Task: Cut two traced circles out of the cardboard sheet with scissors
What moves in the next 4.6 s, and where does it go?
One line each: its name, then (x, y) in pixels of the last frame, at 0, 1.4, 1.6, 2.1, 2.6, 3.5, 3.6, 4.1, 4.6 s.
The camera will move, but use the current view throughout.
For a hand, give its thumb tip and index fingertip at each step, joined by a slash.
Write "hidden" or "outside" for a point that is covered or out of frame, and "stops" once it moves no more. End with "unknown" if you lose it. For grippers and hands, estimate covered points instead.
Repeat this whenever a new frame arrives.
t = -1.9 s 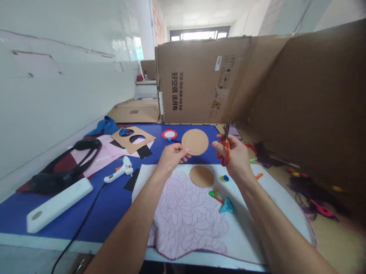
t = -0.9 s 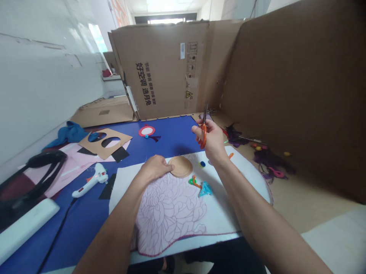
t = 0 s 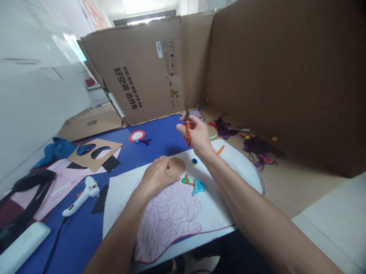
orange-handled scissors: (188, 123) (178, 137) stops
brown cardboard circle: (175, 167) (159, 146) stops
left hand: (179, 176)/(170, 170) (164, 153)/(150, 138) (150, 146)/(150, 147) (151, 147)/(151, 154) (148, 146)/(149, 151) (151, 147)/(151, 151) (151, 147)/(151, 151) (152, 148)/(152, 151) (152, 147)/(153, 148)
right hand: (175, 123)/(181, 120) (165, 142)/(171, 135) (164, 142)/(170, 134) (163, 142)/(169, 135) (164, 142)/(170, 134) (164, 141)/(170, 134) stops

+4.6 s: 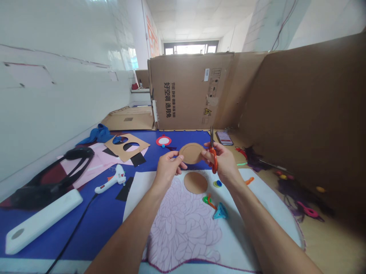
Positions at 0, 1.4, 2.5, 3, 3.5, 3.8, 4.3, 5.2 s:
orange-handled scissors: (213, 151) (205, 155) (205, 152) (207, 150) (204, 152) (203, 153) (207, 151) (202, 154)
brown cardboard circle: (192, 154) (189, 155) (187, 155) (188, 154) (188, 156) (187, 158) (184, 158) (187, 160)
left hand: (184, 155)/(183, 156) (188, 154)/(185, 158) (186, 154)/(181, 145) (186, 154)/(181, 147) (186, 156)/(183, 148) (187, 154)/(185, 151) (185, 154)/(182, 156) (185, 156)/(186, 158)
right hand: (199, 151)/(205, 146) (192, 158)/(197, 152) (191, 154)/(198, 146) (193, 153)/(202, 142) (192, 153)/(198, 145) (191, 154)/(197, 146) (195, 149)/(200, 146) (190, 158)/(195, 150)

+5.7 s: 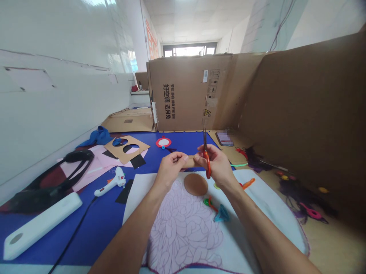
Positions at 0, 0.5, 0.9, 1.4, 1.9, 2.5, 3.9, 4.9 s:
orange-handled scissors: (206, 154) (213, 152) (212, 153) (203, 157) (204, 156) (207, 155) (206, 157) (202, 160)
brown cardboard circle: (189, 161) (193, 156) (192, 158) (186, 160) (186, 159) (191, 162) (185, 169) (187, 171)
left hand: (188, 157)/(188, 158) (191, 159)/(188, 157) (188, 159)/(188, 160) (182, 155)/(180, 156) (182, 154)/(182, 155) (189, 163)/(186, 165) (186, 167)/(190, 165) (193, 164)/(191, 166)
right hand: (193, 159)/(199, 150) (199, 153)/(205, 146) (198, 154)/(204, 147) (189, 160)/(196, 153) (190, 160)/(196, 153) (194, 159)/(201, 152) (193, 165)/(197, 155) (190, 168)/(196, 161)

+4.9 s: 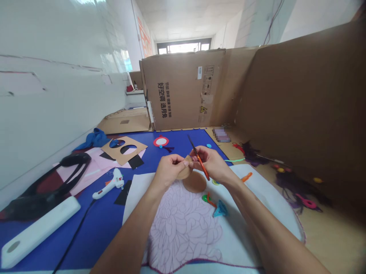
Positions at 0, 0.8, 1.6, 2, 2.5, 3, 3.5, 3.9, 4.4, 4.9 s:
orange-handled scissors: (198, 158) (195, 161) (204, 155) (208, 153) (213, 149) (208, 152) (207, 152) (207, 151) (203, 153) (189, 163)
brown cardboard circle: (184, 169) (183, 173) (190, 166) (192, 162) (195, 155) (189, 162) (187, 157) (184, 153) (180, 154) (163, 147)
left hand: (189, 162)/(188, 164) (187, 162)/(186, 165) (187, 164)/(186, 170) (186, 164)/(185, 168) (183, 165)/(183, 160) (185, 164)/(185, 160) (181, 158)/(179, 147) (188, 155)/(186, 155) (191, 159)/(191, 159) (172, 148)/(170, 148)
right hand: (187, 166)/(193, 158) (185, 171)/(190, 162) (192, 163)/(199, 155) (195, 158)/(203, 151) (199, 152)/(207, 147) (193, 160)/(201, 151) (193, 154)/(201, 152) (193, 152)/(201, 149) (188, 154)/(198, 152) (176, 162)/(182, 168)

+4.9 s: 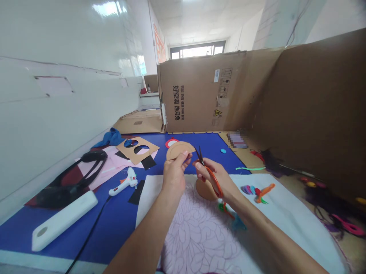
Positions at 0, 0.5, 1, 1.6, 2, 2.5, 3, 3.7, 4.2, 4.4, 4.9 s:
orange-handled scissors: (206, 167) (204, 169) (205, 169) (204, 169) (203, 169) (204, 169) (204, 169) (204, 169) (219, 157) (222, 156) (225, 156)
brown cardboard circle: (180, 149) (182, 151) (183, 152) (185, 152) (184, 152) (184, 151) (185, 152) (177, 149) (186, 150) (190, 152) (192, 153)
left hand: (189, 150)/(186, 150) (192, 152)/(189, 152) (192, 153)/(189, 152) (193, 153)/(190, 153) (193, 153)/(191, 154) (193, 152)/(190, 152) (194, 153)/(191, 153) (185, 149)/(182, 150) (195, 152)/(190, 151) (201, 154)/(195, 151) (203, 157)/(199, 155)
right hand: (193, 165)/(198, 172) (192, 167)/(196, 175) (192, 166)/(199, 175) (191, 166)/(198, 174) (192, 166)/(196, 174) (192, 166)/(197, 175) (192, 167)/(198, 175) (193, 167)/(196, 170) (205, 156)/(207, 155) (207, 154)/(209, 152) (209, 155)/(213, 150)

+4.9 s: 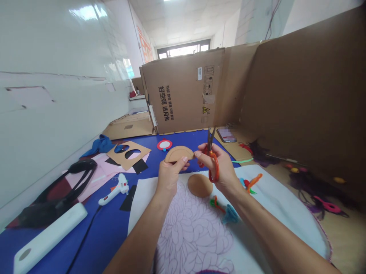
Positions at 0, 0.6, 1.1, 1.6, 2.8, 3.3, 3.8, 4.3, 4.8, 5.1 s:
orange-handled scissors: (210, 153) (195, 168) stops
brown cardboard circle: (179, 154) (171, 152) stops
left hand: (190, 156)/(186, 154) (180, 153)/(177, 152) (182, 153)/(181, 154) stops
right hand: (195, 153)/(200, 148) (180, 167)/(188, 171) (180, 167)/(187, 171) (180, 167)/(189, 172) stops

